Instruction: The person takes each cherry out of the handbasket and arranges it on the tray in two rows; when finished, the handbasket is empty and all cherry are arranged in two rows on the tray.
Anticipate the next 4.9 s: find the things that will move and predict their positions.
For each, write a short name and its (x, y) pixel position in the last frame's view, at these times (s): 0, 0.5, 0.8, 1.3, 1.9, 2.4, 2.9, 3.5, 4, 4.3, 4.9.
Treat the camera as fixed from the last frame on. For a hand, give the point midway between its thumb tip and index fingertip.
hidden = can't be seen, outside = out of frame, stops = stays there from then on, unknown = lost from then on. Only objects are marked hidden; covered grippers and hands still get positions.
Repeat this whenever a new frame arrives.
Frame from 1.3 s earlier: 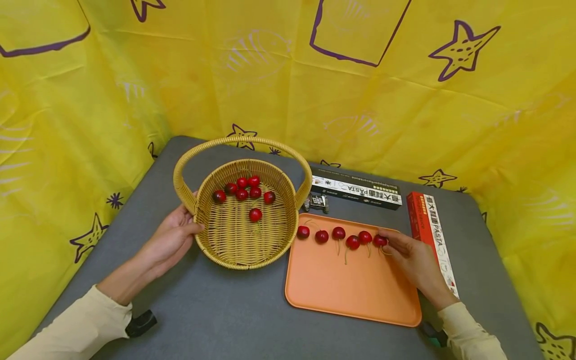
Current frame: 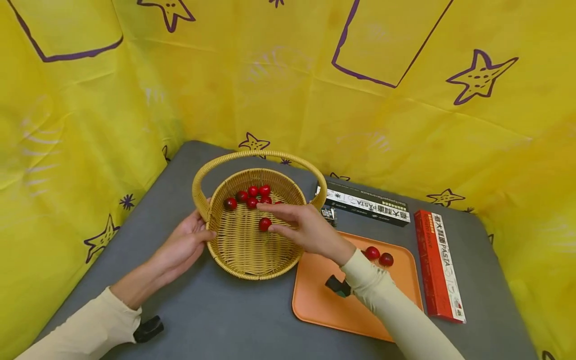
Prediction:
red cherry: (265, 224) (265, 224) (265, 225) (261, 227) (343, 230) (412, 254) (402, 261) stops
right hand: (261, 221) (255, 222) (257, 225) (254, 229) (340, 234) (411, 258) (402, 264) (400, 265) (360, 239) (279, 221) (233, 202)

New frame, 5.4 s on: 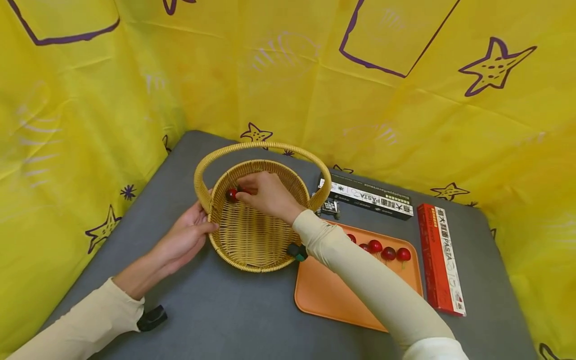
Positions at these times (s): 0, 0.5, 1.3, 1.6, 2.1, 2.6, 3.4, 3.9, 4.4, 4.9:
dark red cherry: (231, 195) (231, 195) (228, 201) (234, 203) (294, 220) (327, 249) (310, 270) (311, 269) (306, 270) (306, 270)
right hand: (232, 189) (228, 193) (220, 202) (224, 203) (290, 223) (327, 253) (307, 273) (307, 272) (324, 248) (273, 209)

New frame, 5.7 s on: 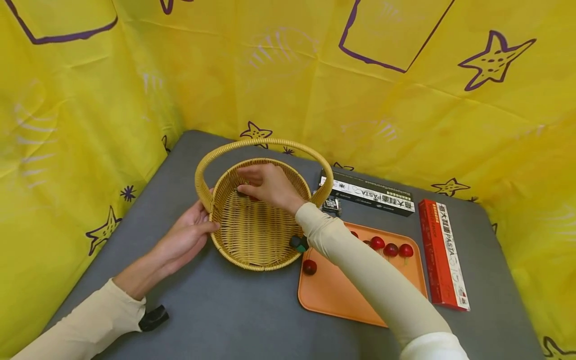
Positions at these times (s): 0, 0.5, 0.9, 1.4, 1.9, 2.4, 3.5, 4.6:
blackish red cherry: (241, 190) (242, 189) (244, 188) (239, 191) (272, 211) (338, 256) (328, 272) (329, 272)
right hand: (233, 179) (235, 184) (235, 188) (230, 191) (272, 212) (340, 260) (327, 276) (251, 194)

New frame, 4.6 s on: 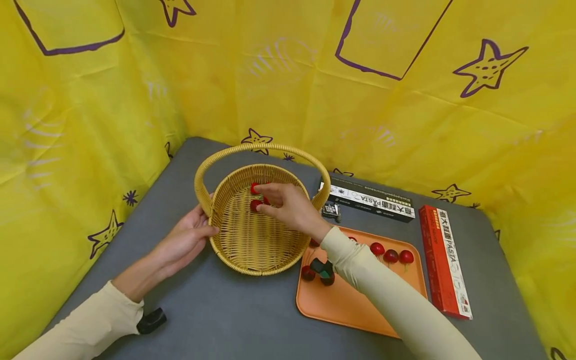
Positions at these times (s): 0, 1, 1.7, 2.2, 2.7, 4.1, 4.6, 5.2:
red cherry: (256, 206) (254, 207) (261, 211) (357, 252) (352, 277) (347, 281) stops
right hand: (250, 198) (247, 206) (258, 214) (355, 257) (349, 282) (280, 211) (250, 184) (244, 184)

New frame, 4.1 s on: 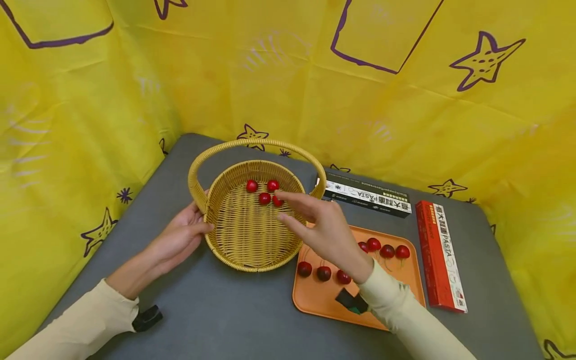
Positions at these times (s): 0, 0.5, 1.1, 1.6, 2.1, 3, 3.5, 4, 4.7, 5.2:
bright red cherry: (252, 186) (252, 186) (250, 185) (248, 187) (236, 187) (372, 238) (375, 269) (366, 277) (363, 278) (360, 276)
right hand: (275, 207) (245, 180) (240, 180) (240, 187) (229, 186) (373, 240) (376, 272) (365, 279) (361, 281) (365, 274)

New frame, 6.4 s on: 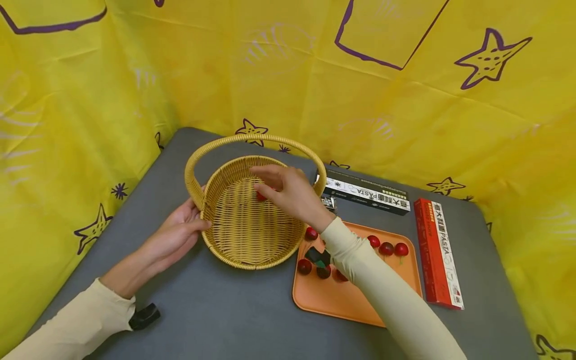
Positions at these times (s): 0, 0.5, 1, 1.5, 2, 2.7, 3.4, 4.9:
red cherry: (261, 196) (261, 196) (261, 195) (259, 197) (259, 195) (361, 237) (384, 274) hidden
right hand: (248, 180) (252, 186) (252, 192) (251, 196) (250, 196) (359, 238) (383, 278) (309, 216)

